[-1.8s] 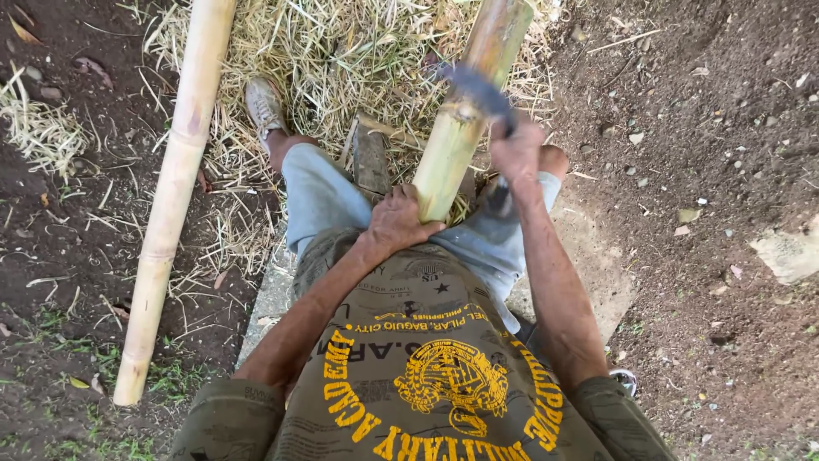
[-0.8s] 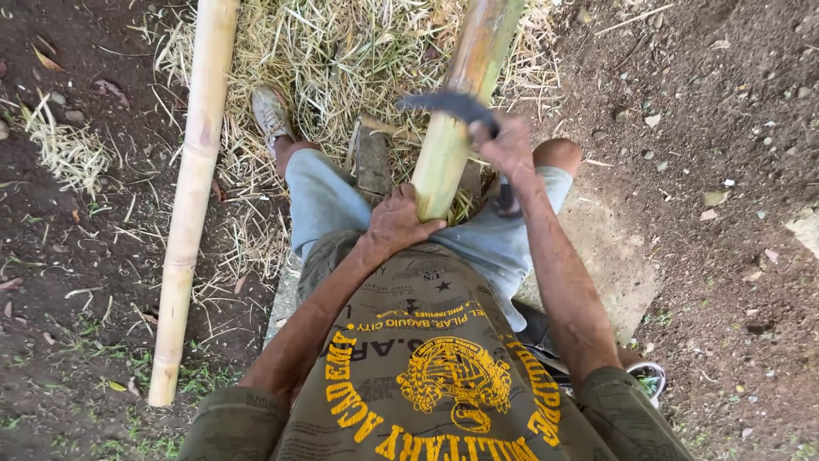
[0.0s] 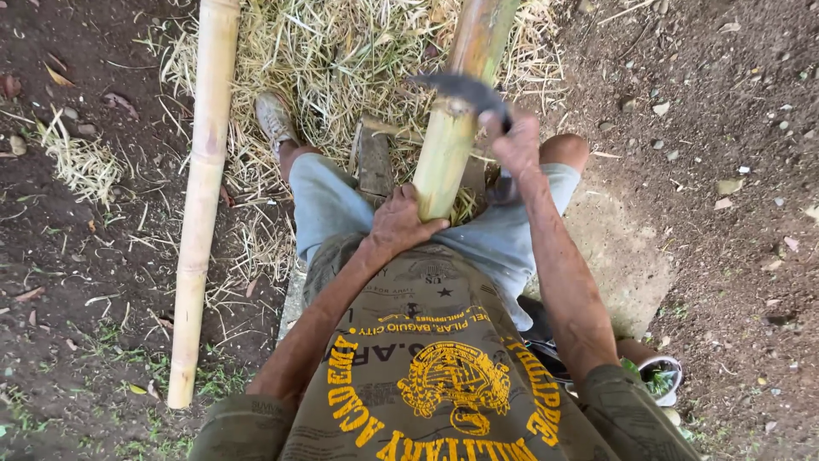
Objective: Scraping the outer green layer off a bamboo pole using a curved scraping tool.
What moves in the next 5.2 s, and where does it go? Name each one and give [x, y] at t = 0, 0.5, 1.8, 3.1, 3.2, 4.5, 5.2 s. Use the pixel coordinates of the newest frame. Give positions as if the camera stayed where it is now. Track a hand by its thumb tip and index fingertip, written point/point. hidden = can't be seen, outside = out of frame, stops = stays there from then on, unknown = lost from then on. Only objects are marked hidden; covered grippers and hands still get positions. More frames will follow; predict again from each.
short thick bamboo section: [458, 105] [465, 105] [474, 98] stops
curved knife with dark handle: [495, 110] [512, 98] [459, 156] [460, 167] [464, 150] [469, 155] [475, 161]
left hand: [447, 226]/[410, 192] [451, 205]/[413, 178] [393, 96]/[401, 111] [390, 100]/[399, 118] [393, 101]/[401, 127] [409, 90]/[399, 86] [398, 157]/[388, 160]
right hand: [484, 118]/[487, 125] [508, 105]/[504, 121] [531, 136]/[532, 138] [541, 106]/[524, 112] [539, 117]/[527, 122] [459, 165]/[484, 129] [471, 181]/[493, 155]

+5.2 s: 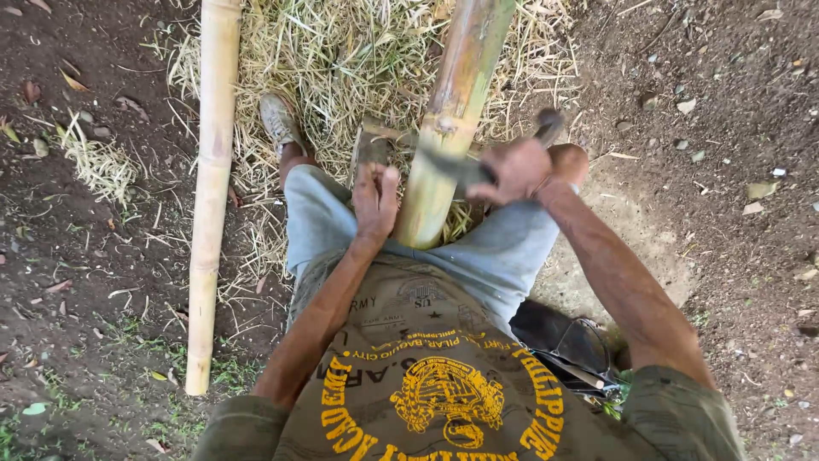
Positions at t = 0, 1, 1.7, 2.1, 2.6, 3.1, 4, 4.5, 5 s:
curved knife with dark handle: [476, 172] [475, 153] [469, 178] [465, 187] [485, 150] [481, 159] [472, 165] [481, 149] [485, 132]
left hand: [394, 172]/[386, 173] [444, 216]/[417, 177] [445, 218]/[421, 178] [446, 216]/[419, 174] [448, 216]/[422, 183] [448, 216]/[418, 181] [449, 216]/[417, 182] [448, 217]/[417, 183] [445, 212]/[435, 176]
right hand: [471, 193]/[495, 165] [496, 142]/[489, 143] [493, 155]/[494, 156] [488, 157]/[491, 161] [501, 155]/[497, 152] [506, 146]/[501, 147] [496, 146]/[492, 152] [501, 134]/[497, 143] [506, 135]/[504, 129]

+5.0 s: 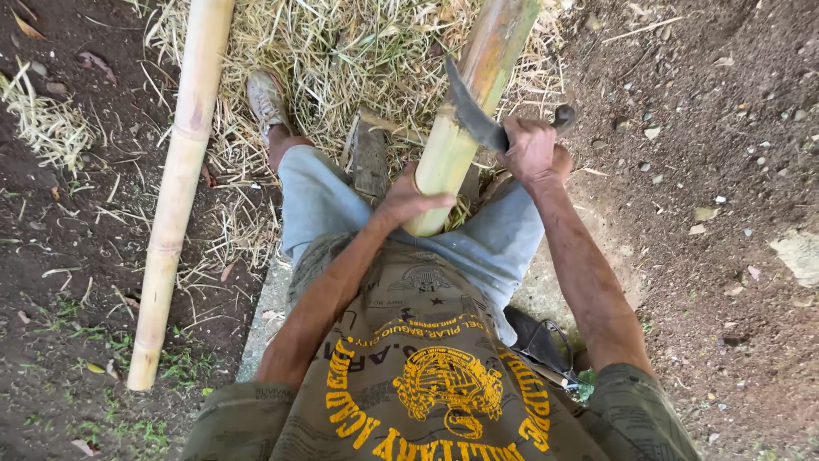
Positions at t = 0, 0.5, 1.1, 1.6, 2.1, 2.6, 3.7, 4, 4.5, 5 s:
curved knife with dark handle: [493, 136] [488, 158] [464, 179] [470, 172] [485, 145] [473, 169] [489, 156] [485, 160] [484, 154] [475, 156]
left hand: [453, 205]/[442, 170] [449, 208]/[424, 173] [422, 137]/[420, 142] [465, 198]/[419, 152] [461, 198]/[423, 168] [459, 198]/[426, 165] [455, 199]/[418, 166] [456, 198]/[418, 159] [454, 201]/[430, 167] [456, 194]/[419, 164]
right hand: [511, 141]/[511, 135] [506, 156]/[505, 148] [475, 179]/[482, 168] [492, 165]/[493, 154] [492, 153]/[500, 149] [498, 164]/[497, 155] [505, 153]/[504, 156] [501, 156]/[503, 160] [487, 160]/[490, 155] [480, 167]/[485, 154]

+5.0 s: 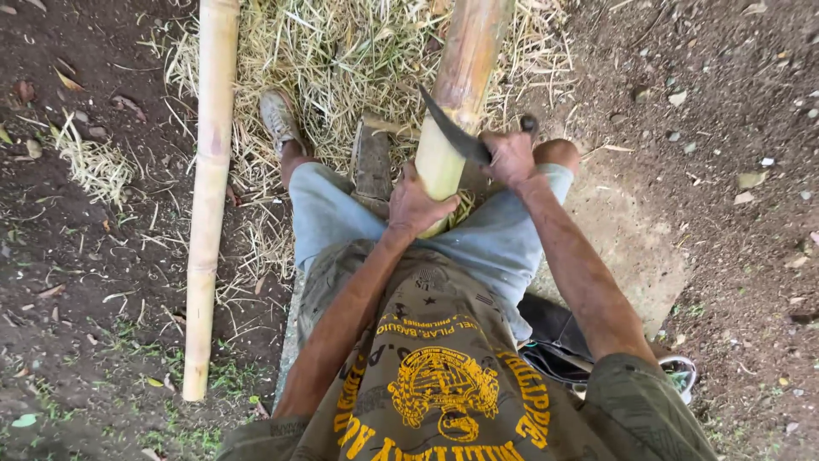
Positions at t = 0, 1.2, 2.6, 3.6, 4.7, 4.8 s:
curved knife with dark handle: [476, 151] [469, 158] [460, 173] [452, 179] [468, 150] [452, 180]

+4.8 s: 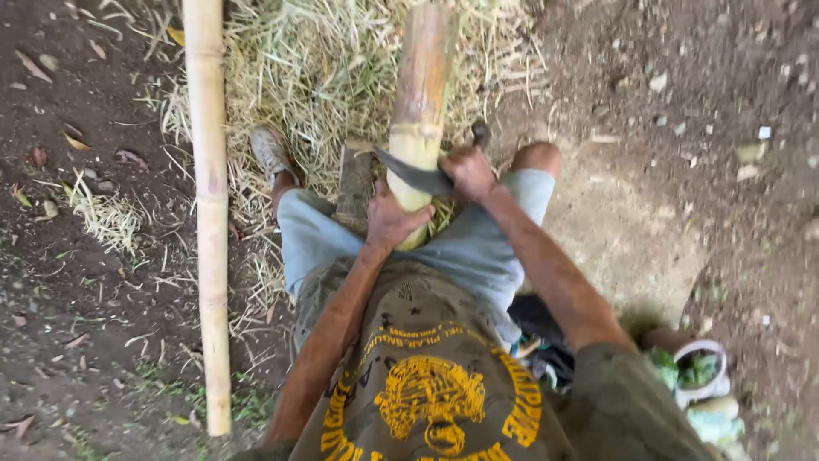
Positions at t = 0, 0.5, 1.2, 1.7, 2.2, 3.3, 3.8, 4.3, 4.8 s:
short thick bamboo section: [417, 128] [415, 120] [412, 125] [412, 120] [409, 121] [412, 116] [411, 111] [408, 112] [408, 121]
curved knife with dark handle: [436, 183] [448, 152] [445, 152] [442, 154] [450, 142] [446, 165] [452, 128] [448, 151] [445, 147]
right hand: [453, 163]/[450, 153] [452, 157]/[452, 150] [449, 159]/[447, 149] [450, 156]/[446, 144] [457, 144]/[459, 141] [465, 151]/[461, 146] [464, 129]/[465, 129] [475, 130]/[475, 130] [466, 133]/[463, 131]

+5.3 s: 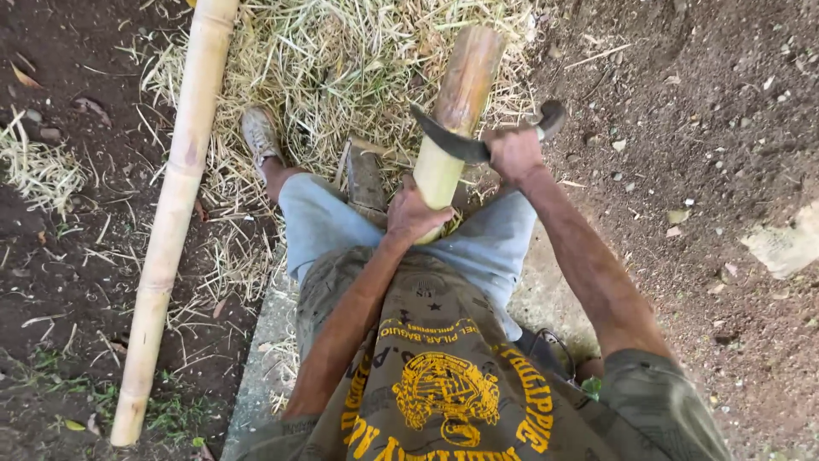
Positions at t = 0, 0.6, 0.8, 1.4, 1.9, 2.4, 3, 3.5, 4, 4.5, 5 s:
short thick bamboo section: [450, 131] [449, 129] [449, 132] [446, 129] [446, 136] [443, 131] [451, 142] [449, 150] [452, 166] [437, 185] [470, 181]
curved knife with dark handle: [475, 151] [462, 162] [475, 157] [458, 178] [458, 182] [466, 163] [527, 100] [524, 138] [516, 163] [497, 223] [500, 231]
left hand: [448, 214]/[416, 187] [450, 212]/[418, 182] [450, 211]/[419, 184] [450, 214]/[417, 178] [451, 212]/[417, 179] [446, 213]/[413, 185] [452, 223]/[427, 190] [442, 232]/[440, 198] [444, 240]/[426, 203] [447, 191]/[461, 178] [508, 231]/[501, 229]
right hand: [485, 156]/[488, 156] [486, 154]/[488, 157] [496, 156]/[495, 159] [489, 162]/[489, 166] [483, 167]/[485, 165] [487, 152]/[486, 151] [516, 102]/[517, 84] [521, 145]/[516, 154] [509, 160]/[506, 172] [501, 215]/[493, 222] [499, 233]/[492, 232]

